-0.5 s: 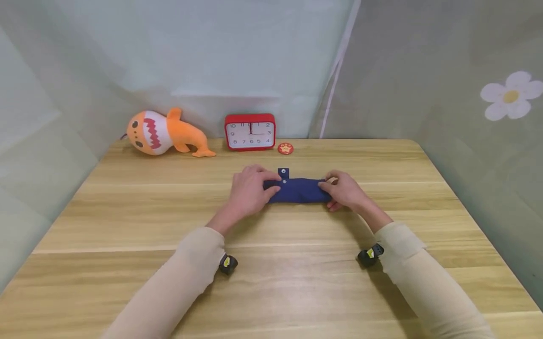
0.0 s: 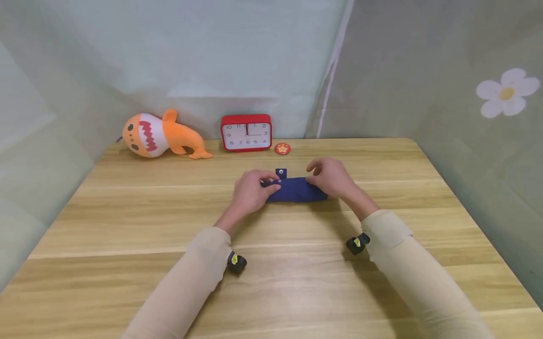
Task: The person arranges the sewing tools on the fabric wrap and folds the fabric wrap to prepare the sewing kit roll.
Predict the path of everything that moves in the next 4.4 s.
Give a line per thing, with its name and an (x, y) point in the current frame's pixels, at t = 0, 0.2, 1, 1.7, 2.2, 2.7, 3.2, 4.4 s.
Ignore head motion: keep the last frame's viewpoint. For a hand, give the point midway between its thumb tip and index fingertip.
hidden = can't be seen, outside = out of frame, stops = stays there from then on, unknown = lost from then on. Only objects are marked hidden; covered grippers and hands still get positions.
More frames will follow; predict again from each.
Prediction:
right hand: (298, 175) (282, 170) (278, 176) (278, 176) (278, 178) stops

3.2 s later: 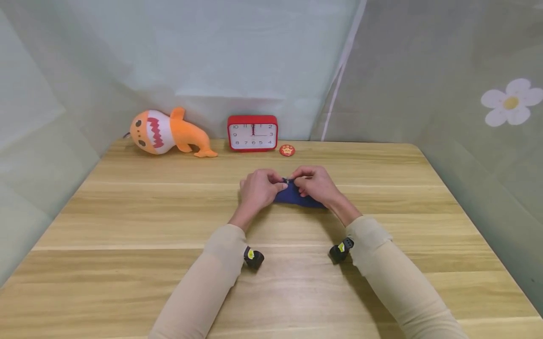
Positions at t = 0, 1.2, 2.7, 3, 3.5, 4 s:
left hand: (275, 183) (275, 184) (264, 190) (246, 194) stops
right hand: (283, 180) (285, 181) (301, 192) (310, 191) (313, 194) (317, 193)

